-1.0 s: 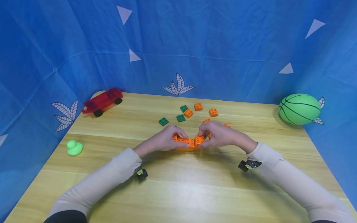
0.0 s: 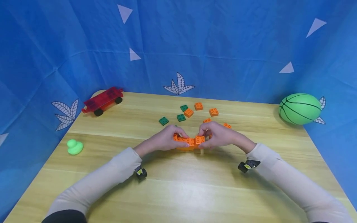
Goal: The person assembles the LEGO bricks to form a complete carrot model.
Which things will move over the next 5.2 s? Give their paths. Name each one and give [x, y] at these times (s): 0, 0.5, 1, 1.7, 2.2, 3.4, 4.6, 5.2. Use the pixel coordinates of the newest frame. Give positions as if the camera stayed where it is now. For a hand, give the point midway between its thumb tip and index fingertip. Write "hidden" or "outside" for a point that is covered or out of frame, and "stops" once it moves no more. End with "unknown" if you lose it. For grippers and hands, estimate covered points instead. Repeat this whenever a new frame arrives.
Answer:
orange square brick: [207, 121] [207, 121] [207, 121] [207, 121] [207, 121] [206, 123] [185, 138] [185, 138]
left hand: [190, 143] [190, 143] [185, 141] [181, 141] [182, 141] [182, 142] [178, 139] [179, 139]
right hand: [202, 143] [201, 144] [202, 144] [202, 142] [210, 121] [207, 123] [186, 140] [186, 141]

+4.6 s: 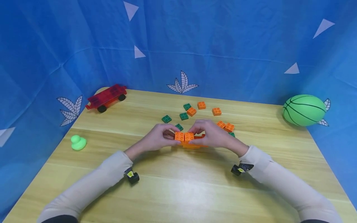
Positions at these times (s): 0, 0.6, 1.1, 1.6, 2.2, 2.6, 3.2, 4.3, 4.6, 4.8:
orange square brick: [221, 125] [221, 125] [221, 125] [221, 125] [221, 125] [221, 125] [219, 125] [207, 126] [204, 131] [202, 134]
left hand: [181, 138] [182, 138] [182, 138] [183, 138] [184, 139] [184, 139] [190, 138] stops
right hand: [189, 139] [189, 140] [189, 139] [190, 140] [190, 140] [215, 122] [218, 126] [205, 127] [202, 132] [200, 136]

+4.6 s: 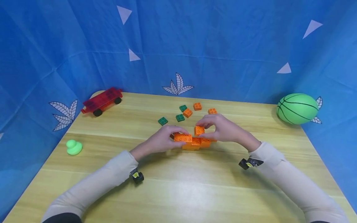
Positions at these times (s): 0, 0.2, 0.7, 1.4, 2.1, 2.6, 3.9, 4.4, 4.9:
orange square brick: [199, 131] [197, 134] [196, 136] [196, 138] [196, 137] [196, 138] stops
left hand: [189, 139] [189, 139] [188, 139] [188, 139] [188, 139] [188, 139] [191, 112] [192, 115] [193, 117]
right hand: [198, 132] [196, 136] [196, 139] stops

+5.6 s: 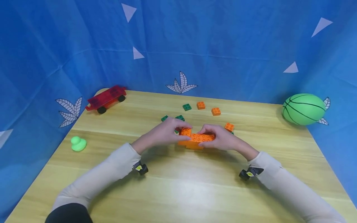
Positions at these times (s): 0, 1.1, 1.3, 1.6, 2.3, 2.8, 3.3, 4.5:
orange square brick: [229, 127] [229, 127] [229, 127] [229, 127] [229, 127] [229, 127] hidden [217, 124]
right hand: [199, 141] [199, 143] [199, 143] [200, 143] [200, 143] [199, 143] [204, 130] [215, 124]

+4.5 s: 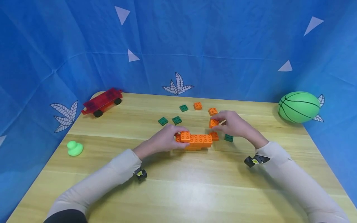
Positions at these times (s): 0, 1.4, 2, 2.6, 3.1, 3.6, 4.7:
orange square brick: [214, 124] [194, 136] stops
orange square brick: [214, 136] [214, 136] [214, 136] [214, 136] [214, 136] [214, 136] [213, 129]
right hand: [212, 124] [195, 139] [195, 140] [195, 141] [194, 140] [196, 136] [211, 130]

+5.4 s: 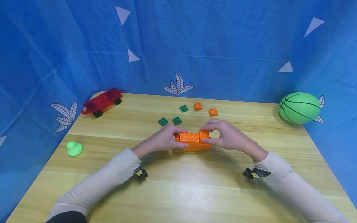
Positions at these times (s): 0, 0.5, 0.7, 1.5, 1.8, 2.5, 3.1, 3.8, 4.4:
orange square brick: [204, 135] [203, 137] [204, 137] [204, 137] [203, 137] [203, 137] [207, 141] stops
orange square brick: [198, 107] [198, 107] [198, 107] [198, 107] [198, 107] [198, 107] [198, 107] [195, 117] [189, 122]
left hand: [191, 142] [191, 142] [191, 142] [191, 142] [191, 142] [191, 142] [194, 107] [196, 120] [193, 123]
right hand: [202, 137] [201, 139] [201, 139] [202, 141] [202, 141] [203, 141] [205, 145] [205, 144] [199, 144]

